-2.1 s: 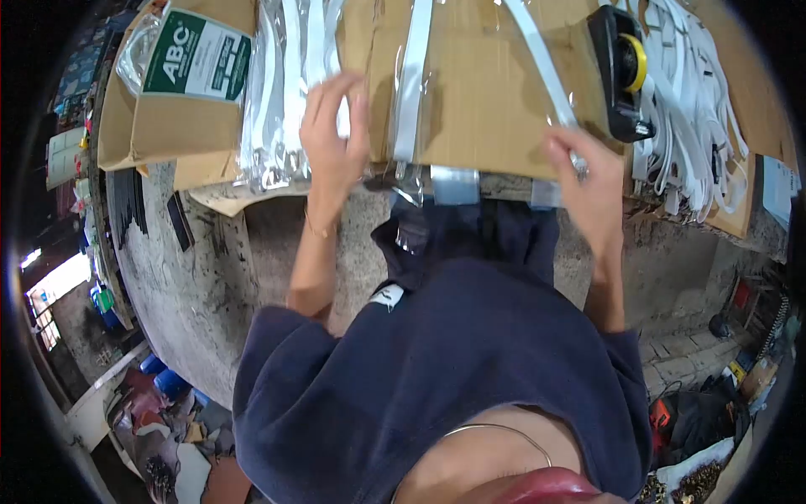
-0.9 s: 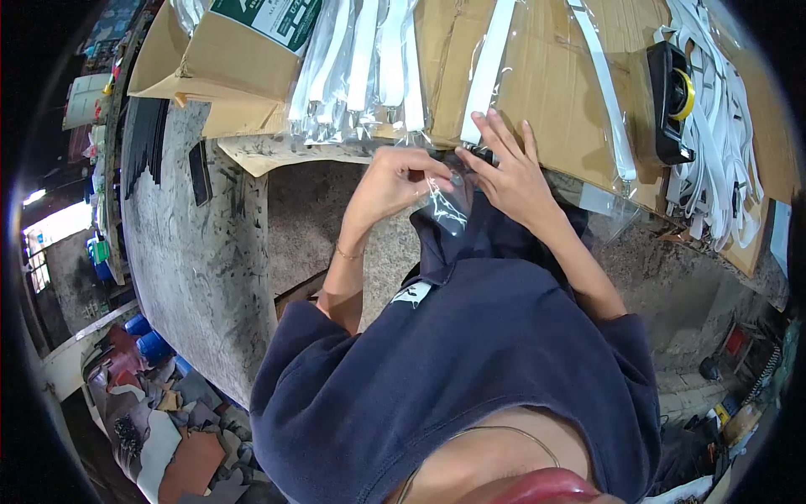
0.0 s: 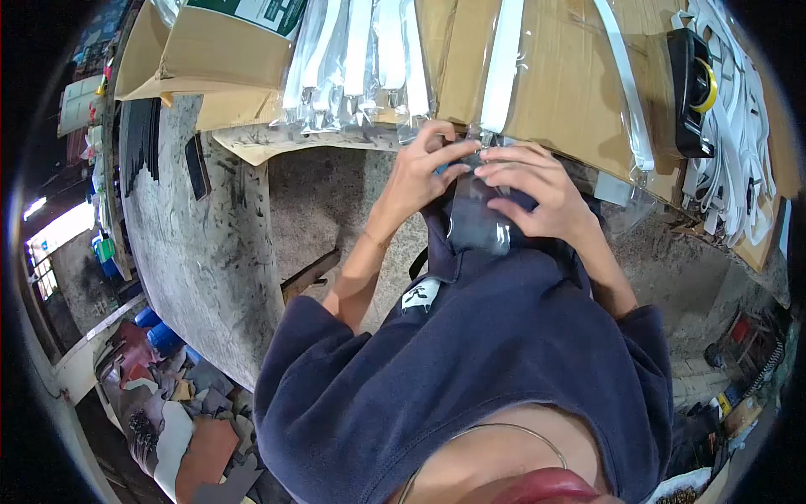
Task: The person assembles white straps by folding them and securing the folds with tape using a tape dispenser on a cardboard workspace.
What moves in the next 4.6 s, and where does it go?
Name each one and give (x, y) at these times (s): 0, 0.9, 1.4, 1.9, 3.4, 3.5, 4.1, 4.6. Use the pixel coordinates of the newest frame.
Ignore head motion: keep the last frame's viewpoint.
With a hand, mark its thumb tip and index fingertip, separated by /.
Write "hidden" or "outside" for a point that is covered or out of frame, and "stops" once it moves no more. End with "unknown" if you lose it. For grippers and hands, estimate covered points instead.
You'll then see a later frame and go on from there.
white Y-shaped strap in clear plastic sleeves: (504, 63) (502, 62) (509, 49) (512, 55) (525, 8) (526, 5) (531, 13) (529, 19)
left hand: (464, 168)/(472, 143) (460, 159)/(471, 148) (483, 162)/(480, 125) (473, 182)/(494, 159) (503, 112)/(505, 101) (503, 111)/(504, 101) (502, 114)/(512, 100) (501, 113)/(513, 99)
right hand: (499, 194)/(492, 177) (495, 171)/(494, 152) (502, 129)/(500, 114) (476, 193)/(467, 174) (620, 115)/(625, 97) (705, 129)/(707, 122) (712, 135)/(703, 138) (720, 138)/(713, 139)

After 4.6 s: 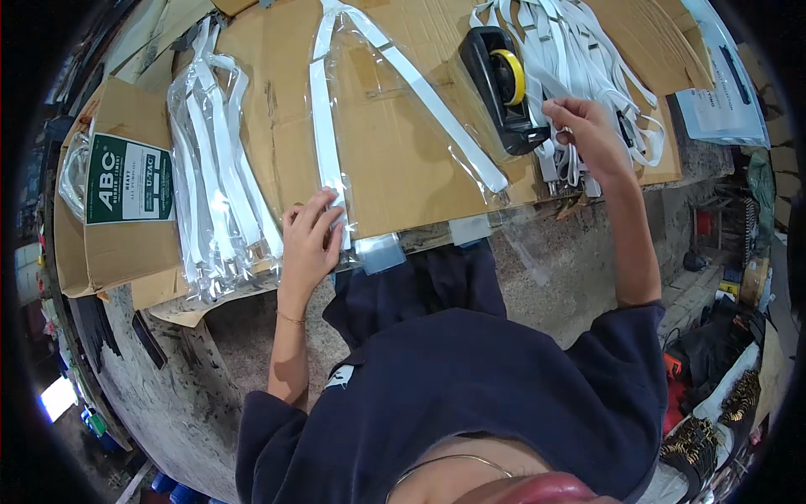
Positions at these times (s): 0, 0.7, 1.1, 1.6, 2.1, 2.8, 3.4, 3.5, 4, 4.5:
white Y-shaped strap in clear plastic sleeves: (324, 130) (326, 131) (320, 136) (309, 139) (311, 138) (314, 132) (314, 127) (317, 140) (327, 158) (338, 162)
piece of clear tape: hidden (535, 138) (523, 162) (328, 174) (331, 173) (336, 174) (335, 169) (331, 178) hidden hidden
left hand: (337, 226)/(339, 210) (337, 226)/(339, 210) (336, 226)/(337, 212) (334, 227)/(334, 214) (334, 227)/(333, 215) (333, 228)/(334, 215) (335, 229)/(335, 214) (336, 228)/(338, 213) (502, 186)/(495, 150) (522, 258)/(540, 224)
right hand: (543, 115)/(539, 120) (537, 159)/(533, 131) (524, 176)/(523, 154) (333, 168)/(330, 174) (334, 168)/(333, 172) (332, 173)/(340, 160) (339, 173)/(348, 138) (347, 184)/(354, 155) (530, 219)/(525, 216) (556, 252)/(554, 237)

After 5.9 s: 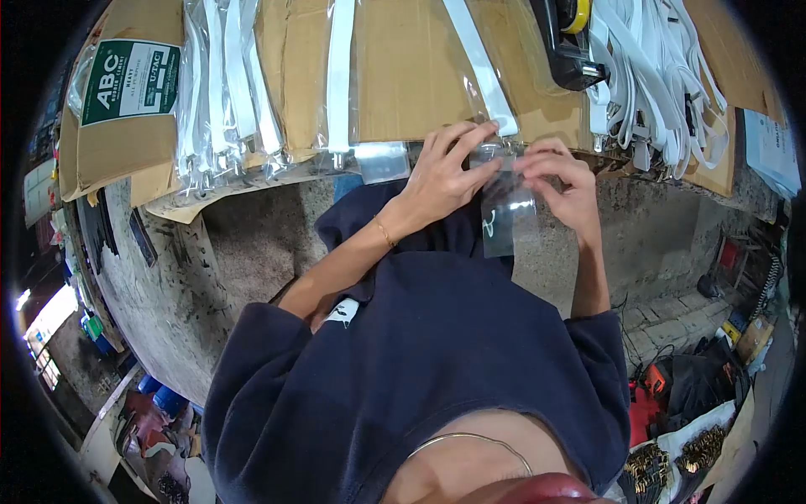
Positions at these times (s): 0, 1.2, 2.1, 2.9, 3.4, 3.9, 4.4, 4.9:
white Y-shaped strap in clear plastic sleeves: (339, 69) (338, 71) (338, 48) (339, 52) (337, 61) (341, 77) (343, 73) (343, 68)
piece of clear tape: hidden hidden hidden (590, 77) (489, 66) (480, 61) (481, 60) (475, 53)
left hand: (487, 181)/(493, 159) (488, 127)/(488, 104) stops
right hand: (526, 185)/(525, 175) (516, 112)/(513, 106) (592, 52)/(587, 59) (595, 95)/(599, 68) (500, 61)/(499, 62) (478, 56)/(480, 65) (478, 57)/(485, 55) (475, 53)/(490, 33)

